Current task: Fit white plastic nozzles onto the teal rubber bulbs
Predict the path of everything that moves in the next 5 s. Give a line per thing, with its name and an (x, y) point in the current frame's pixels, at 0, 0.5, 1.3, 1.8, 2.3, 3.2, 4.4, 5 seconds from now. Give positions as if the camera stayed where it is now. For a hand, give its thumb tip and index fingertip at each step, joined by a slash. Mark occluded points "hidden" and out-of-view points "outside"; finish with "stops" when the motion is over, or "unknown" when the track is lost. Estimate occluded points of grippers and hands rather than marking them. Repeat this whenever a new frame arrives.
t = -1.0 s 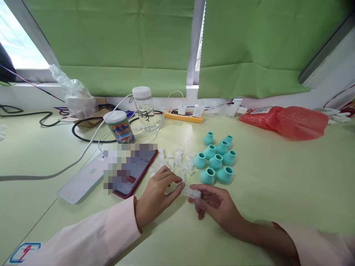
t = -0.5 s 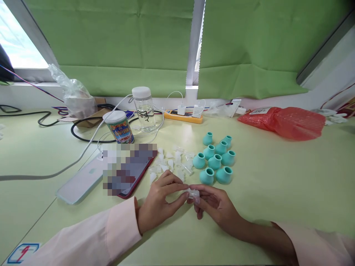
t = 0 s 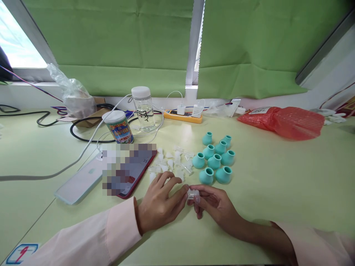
teal rubber bulb: (224, 175) (224, 175) (224, 175) (224, 175) (224, 175) (224, 175) (225, 174) (218, 210)
clear plastic connector: (193, 196) (193, 196) (193, 195) (193, 195) (193, 200) (192, 196) (183, 186) (186, 189)
left hand: (183, 194)/(190, 188) (184, 193)/(189, 188) (191, 202)/(197, 193) (191, 190)/(192, 189) (194, 195)/(189, 197) (192, 201)/(195, 188) (187, 188)/(185, 183) (186, 193)/(186, 186)
right hand: (195, 197)/(188, 190) (195, 197)/(188, 191) (196, 195)/(189, 193) (198, 202)/(199, 200) (195, 206)/(197, 207) (198, 204)/(201, 213) (222, 177)/(224, 172) (213, 218)/(205, 193)

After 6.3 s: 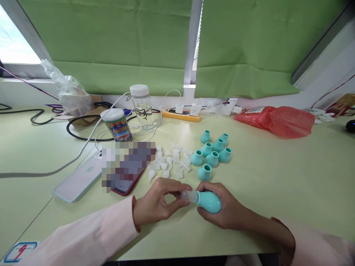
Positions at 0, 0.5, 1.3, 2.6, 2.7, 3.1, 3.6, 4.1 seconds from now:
clear plastic connector: (191, 197) (192, 199) (192, 203) (199, 198) (201, 197) (195, 190) stops
white plastic nozzle: hidden hidden hidden hidden (172, 173) (184, 182) (184, 183) (187, 181)
left hand: (192, 203)/(195, 194) (192, 204)/(200, 196) (189, 208)/(204, 200) (169, 173)/(167, 174) (173, 174)/(175, 173) (187, 187)/(189, 180) (186, 186)/(188, 181) (189, 183)/(188, 188)
right hand: (201, 209)/(201, 202) (203, 221)/(198, 203) (203, 225)/(200, 206) (205, 206)/(199, 195) (204, 205)/(199, 193) (200, 198)/(199, 200) (199, 197)/(197, 196) (198, 196)/(196, 192)

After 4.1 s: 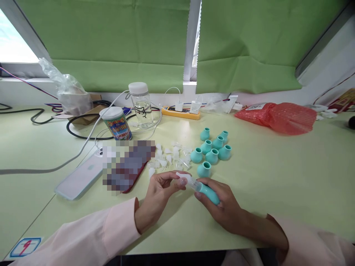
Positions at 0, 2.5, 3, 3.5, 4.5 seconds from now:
teal rubber bulb: (209, 194) (239, 189) (239, 169) (242, 135) (236, 137)
clear plastic connector: (195, 185) (239, 175) (247, 163) (249, 129) (242, 130)
white plastic nozzle: (186, 178) (239, 165) (252, 156) (254, 122) (245, 125)
right hand: (197, 193)/(195, 189) (239, 181)/(231, 179) (244, 166)/(240, 161) (246, 130)/(246, 129) (185, 204)/(178, 200)

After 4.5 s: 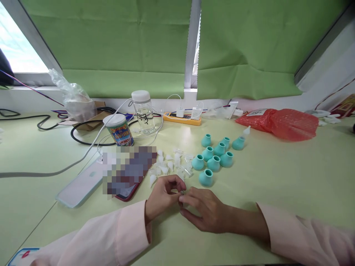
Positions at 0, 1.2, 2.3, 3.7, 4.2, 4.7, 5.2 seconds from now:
clear plastic connector: (182, 194) (184, 198) (190, 193) (187, 196) (186, 196) (189, 195) (191, 197)
left hand: (184, 198)/(185, 192) (178, 181)/(183, 176) (187, 196)/(191, 191) (192, 203)/(191, 199) (191, 202)/(191, 198) (189, 200)/(189, 194) (189, 200)/(188, 202)
right hand: (187, 213)/(180, 210) (188, 200)/(186, 204) (198, 197)/(196, 197) (193, 203)/(188, 204) (195, 203)/(187, 202) (197, 203)/(187, 195) (204, 186)/(209, 169)

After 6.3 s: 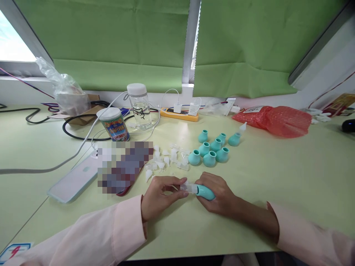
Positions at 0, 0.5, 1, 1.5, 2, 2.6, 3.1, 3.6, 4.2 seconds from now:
teal rubber bulb: (205, 193) (201, 196) (202, 199) (204, 201) (213, 190) (211, 193) (211, 193) (206, 190) (205, 199)
clear plastic connector: (190, 188) (188, 192) (189, 198) (191, 202) (202, 185) (200, 187) (200, 188) (192, 183) (191, 193)
white plastic nozzle: hidden hidden hidden hidden hidden hidden (167, 167) (179, 180) (180, 189)
left hand: (188, 193)/(188, 183) (188, 197)/(189, 193) (186, 204)/(194, 202) (187, 214)/(197, 209) (164, 166)/(169, 159) (157, 164)/(160, 166) (166, 171)/(166, 166) (185, 187)/(182, 177) (187, 199)/(185, 191)
right hand: (198, 190)/(196, 191) (198, 193)/(193, 194) (199, 206)/(201, 208) (196, 213)/(199, 211) (199, 192)/(199, 186) (197, 194)/(200, 193) (196, 194)/(200, 193) (197, 193)/(191, 182) (196, 200)/(191, 190)

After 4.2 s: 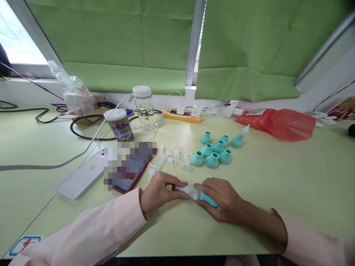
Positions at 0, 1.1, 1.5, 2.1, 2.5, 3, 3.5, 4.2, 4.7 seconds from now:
teal rubber bulb: (208, 199) (210, 202) (247, 171) (248, 151) stops
clear plastic connector: (194, 193) (195, 199) (242, 165) (254, 143) stops
white plastic nozzle: (184, 189) (186, 197) (237, 161) (258, 137) stops
left hand: (191, 199)/(189, 191) (196, 206)/(191, 202) (178, 178)/(181, 172) (169, 187)/(167, 178) (172, 176)/(172, 174) (173, 175)/(169, 178) (172, 175)/(170, 178) (179, 173)/(182, 179) (181, 174)/(184, 176)
right hand: (199, 200)/(194, 190) (197, 209)/(195, 204) (240, 172)/(233, 165) (250, 147)/(253, 142) (251, 145)/(258, 140) (195, 173)/(193, 172) (184, 173)/(185, 172) (188, 177)/(183, 171) (187, 180)/(184, 171)

